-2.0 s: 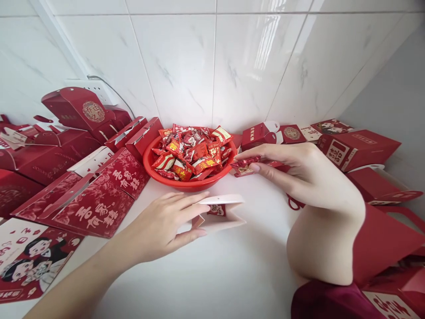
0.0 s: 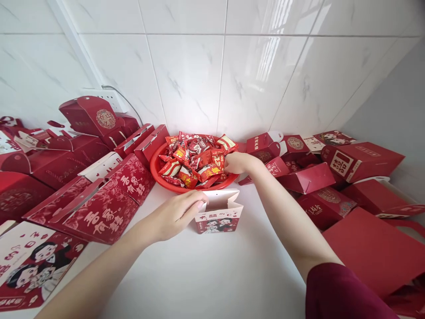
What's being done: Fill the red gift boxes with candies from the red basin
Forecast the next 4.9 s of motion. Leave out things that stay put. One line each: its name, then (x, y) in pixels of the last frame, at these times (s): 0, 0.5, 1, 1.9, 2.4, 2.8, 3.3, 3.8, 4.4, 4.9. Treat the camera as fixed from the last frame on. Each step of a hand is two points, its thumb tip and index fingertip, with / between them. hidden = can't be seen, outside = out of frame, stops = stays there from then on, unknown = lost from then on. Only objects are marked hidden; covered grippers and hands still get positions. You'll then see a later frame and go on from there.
right hand: (227, 169)/(229, 172) (211, 170)/(213, 174) (207, 181)/(208, 178) (222, 164)/(223, 158) (248, 184)/(249, 175) (279, 219)/(283, 196) (268, 197)/(270, 188) (275, 197)/(293, 192) (264, 196)/(283, 193) (258, 204)/(293, 205)

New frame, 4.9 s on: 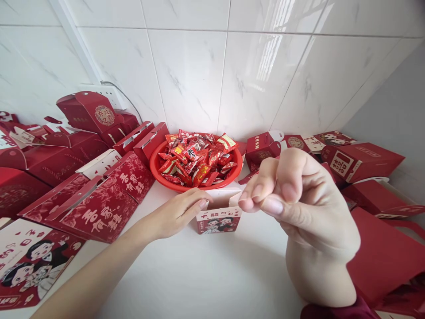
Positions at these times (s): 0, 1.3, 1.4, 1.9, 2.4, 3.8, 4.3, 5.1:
red and white gift box with cartoon couple: (218, 215) (219, 215) (218, 214) (218, 213) (218, 214) (220, 228) (225, 230) (219, 223)
left hand: (205, 202)/(210, 206) (204, 200)/(212, 205) (203, 201)/(211, 205) (203, 202)/(212, 204) (203, 201)/(211, 205) (208, 249)/(221, 223) (208, 251)/(222, 227) (200, 242)/(214, 223)
right hand: (264, 202)/(301, 203) (216, 180)/(226, 187) (212, 181)/(213, 186) (204, 177)/(202, 179) (209, 184)/(205, 181) (243, 244)/(235, 234) unknown

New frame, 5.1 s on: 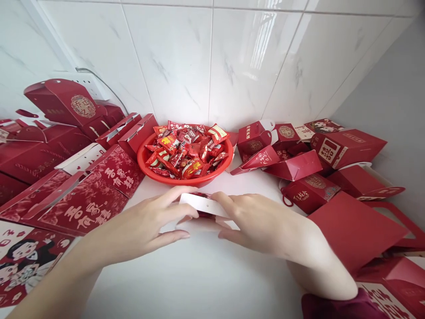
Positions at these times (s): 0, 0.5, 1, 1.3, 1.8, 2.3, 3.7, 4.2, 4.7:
red and white gift box with cartoon couple: (205, 214) (201, 224) (193, 207) (195, 208) (194, 220) (194, 217) (193, 219) hidden hidden
left hand: (185, 233)/(200, 215) (185, 210)/(193, 187) (182, 199)/(184, 202) (186, 204)/(187, 200) (185, 239)/(192, 173) (186, 238)/(201, 184) (187, 202)/(176, 217) unknown
right hand: (223, 232)/(217, 209) (224, 205)/(225, 210) (211, 198)/(220, 204) (212, 200)/(222, 212) (216, 203)/(222, 210) (218, 198)/(218, 205) (212, 196)/(214, 197) (233, 193)/(229, 187) (262, 199)/(255, 190)

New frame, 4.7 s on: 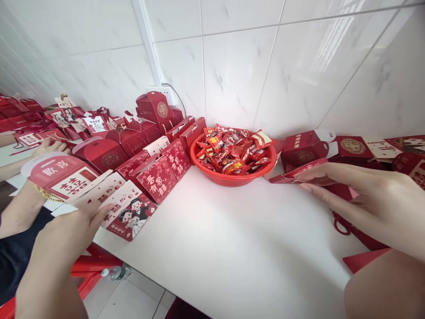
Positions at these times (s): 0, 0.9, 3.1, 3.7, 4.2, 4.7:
small red gift box with cord handles and white interior: (355, 222) (355, 222) (281, 227) (260, 208) (255, 217) (251, 215)
right hand: (310, 189)/(302, 184) (371, 173)/(363, 170) (361, 233)/(347, 246) (284, 185)/(273, 189) (271, 190)/(271, 196) (269, 192)/(274, 203)

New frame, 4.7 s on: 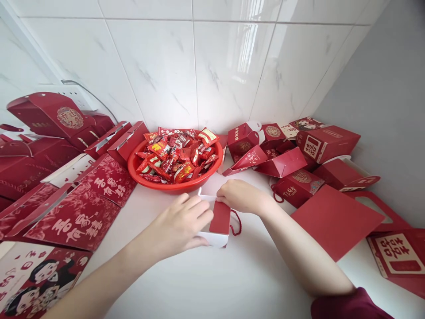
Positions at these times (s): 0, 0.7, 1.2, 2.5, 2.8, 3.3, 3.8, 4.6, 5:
small red gift box with cord handles and white interior: (214, 222) (211, 223) (210, 218) (210, 213) (211, 208) (209, 209) stops
left hand: (210, 239)/(204, 224) (207, 248)/(193, 230) (208, 246)/(196, 227) (202, 232)/(208, 188) (208, 233)/(199, 184) (206, 232)/(202, 187) stops
right hand: (221, 196)/(228, 205) (216, 194)/(210, 198) (229, 208)/(239, 215) (228, 212)/(228, 219) (226, 203)/(231, 216) (219, 169)/(230, 183) (207, 157)/(209, 164) (203, 151)/(211, 144) (203, 154)/(202, 135)

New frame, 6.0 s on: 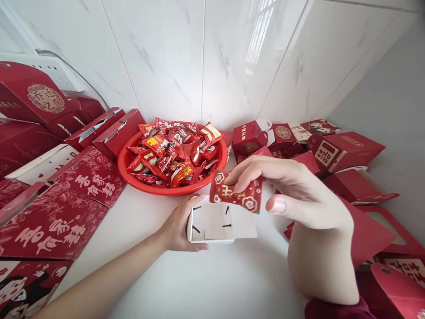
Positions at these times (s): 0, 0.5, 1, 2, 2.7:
small red gift box with cord handles and white interior: (212, 222) (211, 223) (210, 222) (208, 221) (206, 217)
flat red candy packet with gold and white print: (236, 191) (218, 230) (206, 225) stops
right hand: (261, 211)/(241, 199) (207, 218)/(219, 232) (216, 225)/(215, 230) (206, 171)/(201, 167) (197, 165)/(206, 168)

